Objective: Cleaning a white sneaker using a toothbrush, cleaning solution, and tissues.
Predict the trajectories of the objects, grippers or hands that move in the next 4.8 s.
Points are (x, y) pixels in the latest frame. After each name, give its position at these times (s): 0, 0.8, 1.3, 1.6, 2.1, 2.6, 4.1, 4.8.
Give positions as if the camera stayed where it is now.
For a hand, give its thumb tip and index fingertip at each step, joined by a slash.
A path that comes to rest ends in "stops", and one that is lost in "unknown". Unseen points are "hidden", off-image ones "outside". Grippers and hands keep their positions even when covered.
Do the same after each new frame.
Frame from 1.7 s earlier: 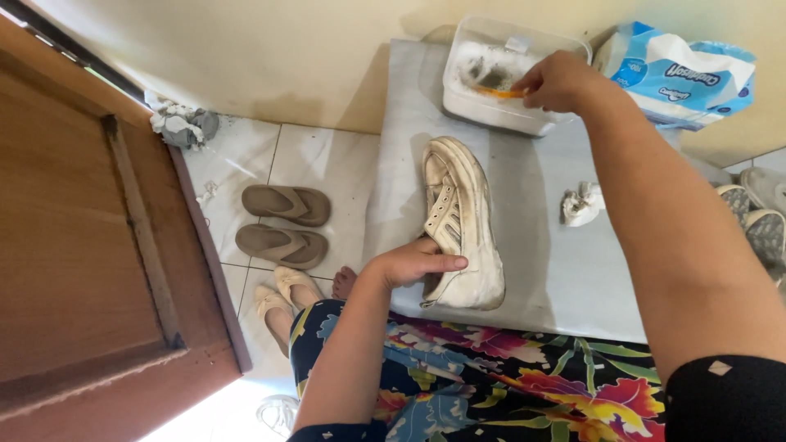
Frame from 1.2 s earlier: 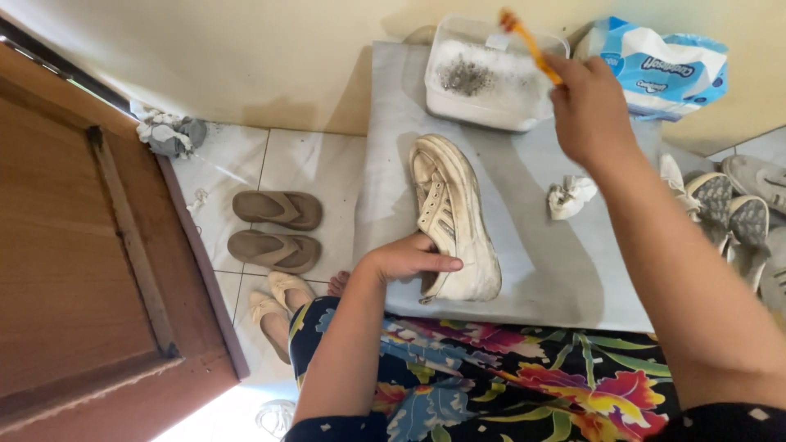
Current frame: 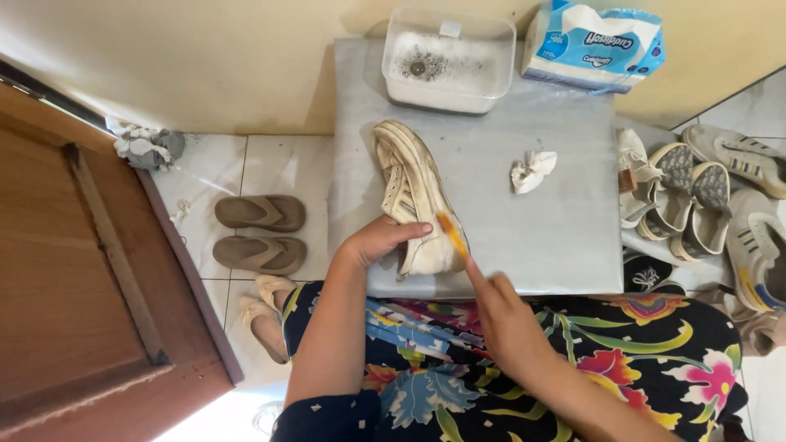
dirty white sneaker: (415, 199) (421, 199) (432, 214) (427, 197) (423, 205) (418, 203) (426, 199) (430, 197)
orange toothbrush: (456, 239) (452, 183) (479, 231) (453, 231) (463, 206) (453, 215) (460, 223) (481, 186)
left hand: (425, 232)/(430, 218) (433, 238)/(433, 213) (416, 253)/(425, 221) (405, 218)/(387, 193) (422, 262)/(363, 219) (405, 255)/(358, 207) (406, 256)/(365, 207) (403, 257)/(364, 195)
right hand: (480, 304)/(471, 259) (470, 229)/(457, 197) (509, 259)/(496, 233) (502, 252)/(473, 232) (500, 228)/(485, 225) (484, 241)/(473, 238) (491, 248)/(472, 236) (503, 221)/(490, 197)

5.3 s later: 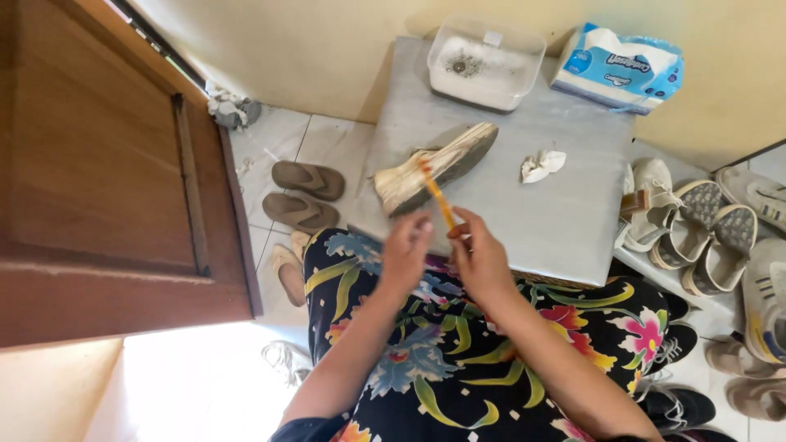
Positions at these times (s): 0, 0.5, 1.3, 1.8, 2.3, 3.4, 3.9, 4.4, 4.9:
dirty white sneaker: (434, 168) (434, 168) (434, 168) (421, 184) (431, 193) (431, 188) stops
orange toothbrush: (440, 199) (410, 195) (400, 212) (391, 194) (391, 192) (398, 198) (401, 204) (411, 211) (385, 187)
left hand: (430, 224)/(431, 215) (399, 220)/(410, 233) (397, 236)/(410, 250) (389, 218)/(403, 228) (381, 216)/(398, 228) (386, 219)/(391, 237) (389, 226)/(393, 244) (399, 236)/(404, 243) (373, 203)/(380, 222)
right hand: (454, 244)/(455, 207) (546, 271)/(569, 237) (508, 198)/(510, 155) (465, 218)/(473, 169) (460, 247)/(484, 204) (468, 240)/(490, 201) (468, 241)/(491, 201) (468, 244)/(502, 201) (468, 242)/(501, 198)

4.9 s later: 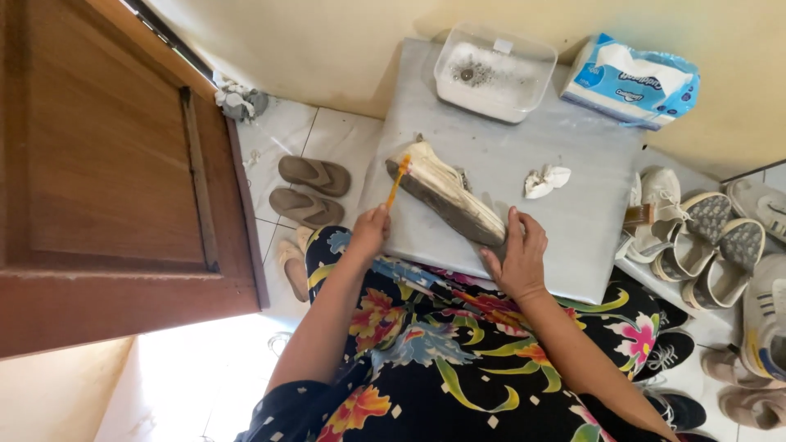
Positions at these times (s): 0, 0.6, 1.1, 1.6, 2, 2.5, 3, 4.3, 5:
orange toothbrush: (394, 188) (429, 209) (393, 180) (411, 197) (428, 202) (454, 226) (408, 184) (446, 209) (434, 205)
left hand: (382, 204)/(388, 223) (410, 230)/(415, 243) (378, 198)/(384, 222) (402, 220)/(400, 233) (410, 219)/(418, 234) (435, 239)/(434, 258) (389, 197)/(388, 218) (422, 223)/(419, 240) (414, 217)/(410, 238)

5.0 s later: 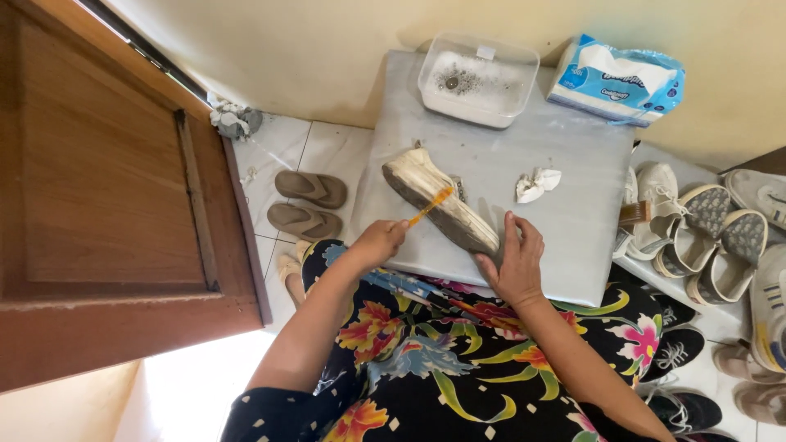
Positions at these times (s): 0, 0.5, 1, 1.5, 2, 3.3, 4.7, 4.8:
orange toothbrush: (424, 212) (393, 183) (474, 70) (476, 81) (474, 98) (439, 218) (444, 216) (435, 209)
left hand: (405, 225)/(403, 246) (382, 199)/(379, 208) (455, 84)/(444, 65) (458, 79)/(455, 68) (461, 85)/(457, 88) (412, 242)/(425, 221) (390, 219)/(400, 209) (390, 218)/(400, 208)
right hand: (472, 256)/(509, 210) (487, 258)/(524, 214) (512, 255)/(541, 216) (518, 252)/(545, 216) (521, 250)/(547, 215) (518, 244)/(541, 212) unknown

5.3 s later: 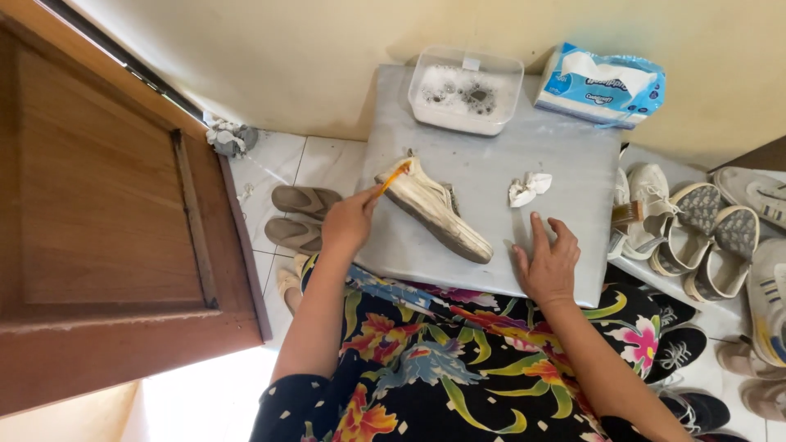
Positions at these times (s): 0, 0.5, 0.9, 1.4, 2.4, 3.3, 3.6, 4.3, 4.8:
orange toothbrush: (386, 184) (415, 203) (429, 225) (417, 226) (432, 235) (403, 209) (379, 195) (337, 176) (368, 161)
crumpled white tissue: (529, 189) (529, 189) (529, 189) (529, 189) (529, 189) (529, 189) (529, 189) (519, 186) (413, 173)
left hand: (377, 218)/(387, 207) (391, 225)/(399, 211) (404, 252)/(414, 237) (401, 252)/(409, 228) (413, 264)/(421, 239) (394, 242)/(399, 223) (374, 231)/(376, 209) (353, 210)/(344, 197) (377, 191)/(379, 175)

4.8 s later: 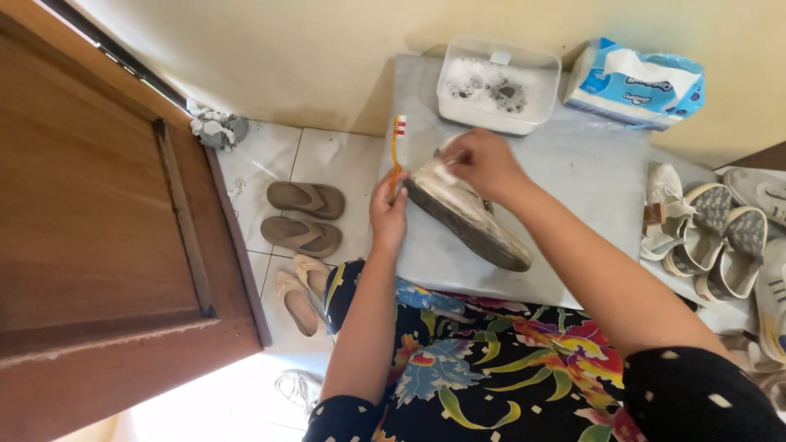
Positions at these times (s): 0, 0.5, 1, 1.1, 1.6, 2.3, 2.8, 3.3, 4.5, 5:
dirty white sneaker: (464, 216) (474, 229) (467, 213) (468, 213) (470, 232) (466, 215) (442, 204) stops
orange toothbrush: (395, 155) (421, 157) (417, 157) (414, 154) (403, 151) (415, 157) (383, 156) (371, 143) (510, 86) (511, 92)
crumpled white tissue: (445, 169) (432, 177) (517, 250) (520, 253) (415, 182) (539, 260) (521, 243) (546, 201) (591, 204) (591, 204)
left hand: (404, 188)/(407, 171) (421, 194)/(415, 169) (419, 191)/(412, 166) (416, 191)/(411, 167) (408, 190)/(407, 176) (415, 193)/(415, 179) (394, 185)/(383, 171) (377, 179)/(375, 167) (494, 84)/(498, 78) (496, 101)/(498, 82)
right hand: (454, 173)/(449, 157) (438, 187)/(436, 181) (519, 250)/(519, 253) (521, 249)/(523, 249) (419, 177)/(420, 180) (542, 268)/(536, 265) (529, 246)/(526, 241) (560, 205)/(559, 194) (653, 203)/(654, 184) (651, 196)/(651, 179)

